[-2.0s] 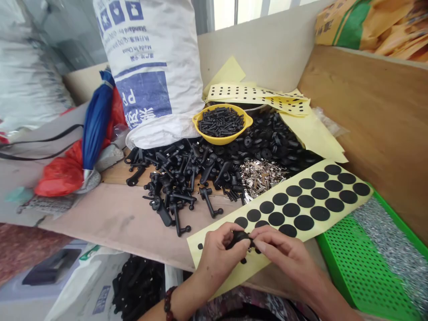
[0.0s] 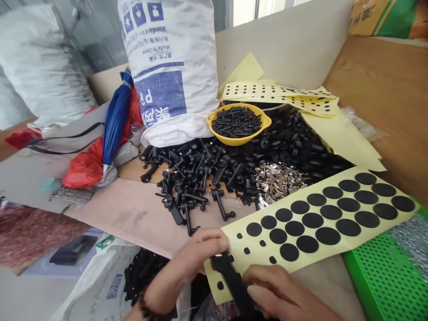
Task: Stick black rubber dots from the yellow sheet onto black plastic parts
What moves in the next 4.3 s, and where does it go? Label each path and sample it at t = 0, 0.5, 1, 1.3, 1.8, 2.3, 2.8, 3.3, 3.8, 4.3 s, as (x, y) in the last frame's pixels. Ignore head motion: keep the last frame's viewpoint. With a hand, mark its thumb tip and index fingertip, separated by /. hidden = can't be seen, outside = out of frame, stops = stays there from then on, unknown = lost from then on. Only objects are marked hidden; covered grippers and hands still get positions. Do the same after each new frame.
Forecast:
yellow sheet of black rubber dots: (304, 226) (298, 226) (297, 230) (297, 231) (295, 232) (300, 231) stops
black plastic crank handle: (221, 205) (221, 205) (221, 205) (221, 205) (221, 205) (215, 195) (225, 226) (241, 226) (244, 230) (246, 238)
black rubber ring dot: (254, 229) (254, 229) (252, 235) (251, 236) (251, 239) (252, 246) (265, 235) (277, 234) (270, 236) (266, 239)
left hand: (227, 245)/(224, 258) (229, 263)/(233, 254) (252, 254)/(249, 246) (252, 253)/(251, 243) (251, 254)/(249, 247) (224, 211)/(224, 203) (228, 226)/(229, 207) (236, 241)/(245, 224) (242, 244)/(258, 224) (249, 242)/(262, 238)

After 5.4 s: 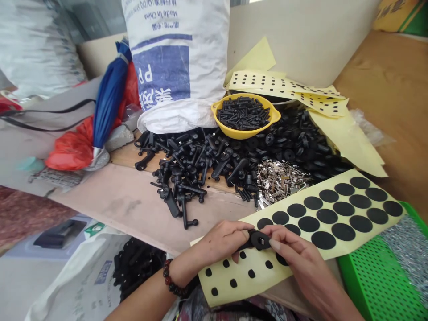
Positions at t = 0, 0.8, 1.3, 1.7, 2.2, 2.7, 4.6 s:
yellow sheet of black rubber dots: (299, 231) (299, 231) (299, 231) (299, 231) (299, 231) (299, 231) (282, 249)
left hand: (249, 234)/(260, 241) (249, 234)/(260, 239) (250, 239)/(259, 237) (254, 240)/(258, 238) (255, 243)/(258, 238) (252, 247)/(259, 244) (226, 289)/(227, 281)
right hand: (269, 239)/(277, 253) (268, 240)/(277, 254) (267, 240)/(276, 254) (265, 240)/(274, 253) (266, 240)/(273, 254) (263, 245)/(270, 258) (260, 242)/(258, 238)

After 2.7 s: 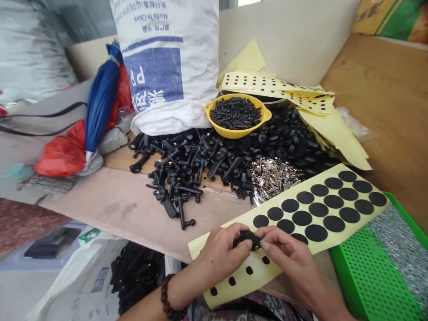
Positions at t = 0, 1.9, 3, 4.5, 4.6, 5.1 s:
yellow sheet of black rubber dots: (292, 226) (277, 244) (278, 236) stops
black plastic crank handle: (167, 204) (167, 204) (167, 204) (221, 232) (223, 228) (236, 237)
black rubber ring dot: (261, 221) (261, 221) (253, 233) (254, 241) stops
left hand: (249, 244)/(256, 241) (225, 287)/(225, 280) (249, 254)/(243, 241) (211, 230)/(220, 230) (211, 230)/(220, 233) (228, 240)/(232, 244)
right hand: (259, 242)/(266, 253) (257, 239)/(255, 235) (254, 231)/(254, 238) (261, 241)/(267, 251) stops

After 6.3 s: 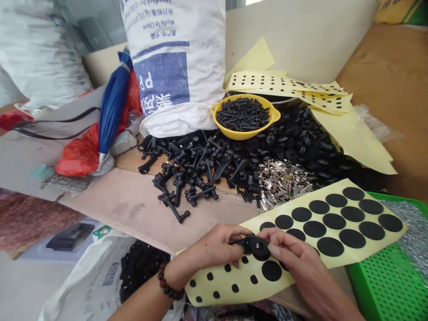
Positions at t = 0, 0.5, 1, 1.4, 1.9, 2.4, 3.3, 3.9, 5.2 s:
black plastic crank handle: (242, 243) (242, 244) (241, 245) (244, 245) (245, 244) (246, 245) (242, 245) (206, 272) hidden
black rubber ring dot: (259, 248) (258, 248) (258, 249) (258, 249) (259, 249) (258, 251) (251, 247) (212, 272) hidden
left hand: (240, 258)/(262, 244) (239, 260)/(259, 251) (241, 260)/(263, 249) (244, 256)/(262, 252) (249, 251)/(258, 243) (251, 250)/(256, 243) (255, 248)/(253, 242) (207, 265)/(212, 268) (258, 277)/(257, 270)
right hand: (267, 245)/(276, 256) (264, 245)/(273, 257) (264, 246)/(274, 258) (264, 247)/(274, 259) (264, 246)/(274, 259) (262, 250)/(272, 260) (264, 245)/(266, 249) (239, 283)/(224, 266) (268, 258)/(273, 270)

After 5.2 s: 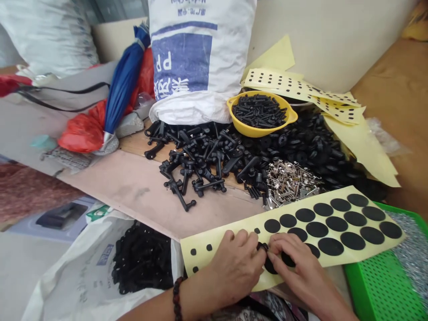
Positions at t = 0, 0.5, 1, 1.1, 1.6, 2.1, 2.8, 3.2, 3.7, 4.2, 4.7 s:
black plastic crank handle: (180, 197) (176, 197) (231, 223) (241, 229) (257, 231) (251, 241) (252, 244) (252, 245) (252, 247) (254, 246) (257, 247)
black rubber ring dot: (263, 249) (265, 245) (268, 241) (270, 240) (279, 236) (273, 256) (272, 245) (269, 244) stops
left hand: (260, 267)/(259, 261) (176, 200)/(173, 184) (226, 231)/(238, 221) (235, 234)/(245, 226) (245, 237)/(254, 237) (251, 255)/(259, 243) (256, 241)/(268, 246) (257, 233)/(269, 245) (257, 239)/(270, 243) (259, 245)/(267, 242) (263, 243)/(265, 242)

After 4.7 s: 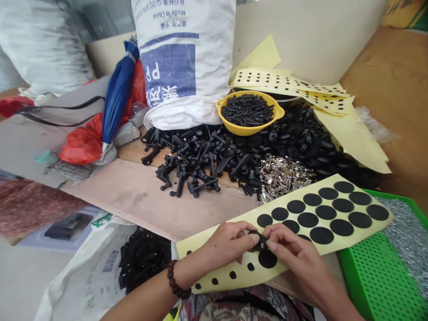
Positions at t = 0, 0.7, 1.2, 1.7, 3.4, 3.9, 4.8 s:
yellow sheet of black rubber dots: (285, 232) (285, 232) (285, 232) (283, 233) (276, 221) stops
black plastic crank handle: (249, 243) (247, 238) (232, 250) hidden hidden hidden hidden
black plastic crank handle: (204, 185) (204, 185) (204, 185) (204, 185) (200, 186) (200, 196) (252, 231)
black rubber ring dot: (259, 242) (255, 239) (239, 247) hidden hidden hidden hidden
black rubber ring dot: (267, 259) (267, 259) (267, 259) (267, 259) hidden hidden (269, 233)
left hand: (255, 239)/(259, 238) (258, 236)/(256, 234) (239, 239)/(238, 239) (254, 282)/(254, 269) (197, 196)/(198, 189) (198, 191)/(200, 200) (254, 239)/(265, 228)
right hand: (264, 241)/(275, 252) (275, 240)/(264, 239) (269, 240)/(254, 237) (279, 258)/(271, 256) unknown

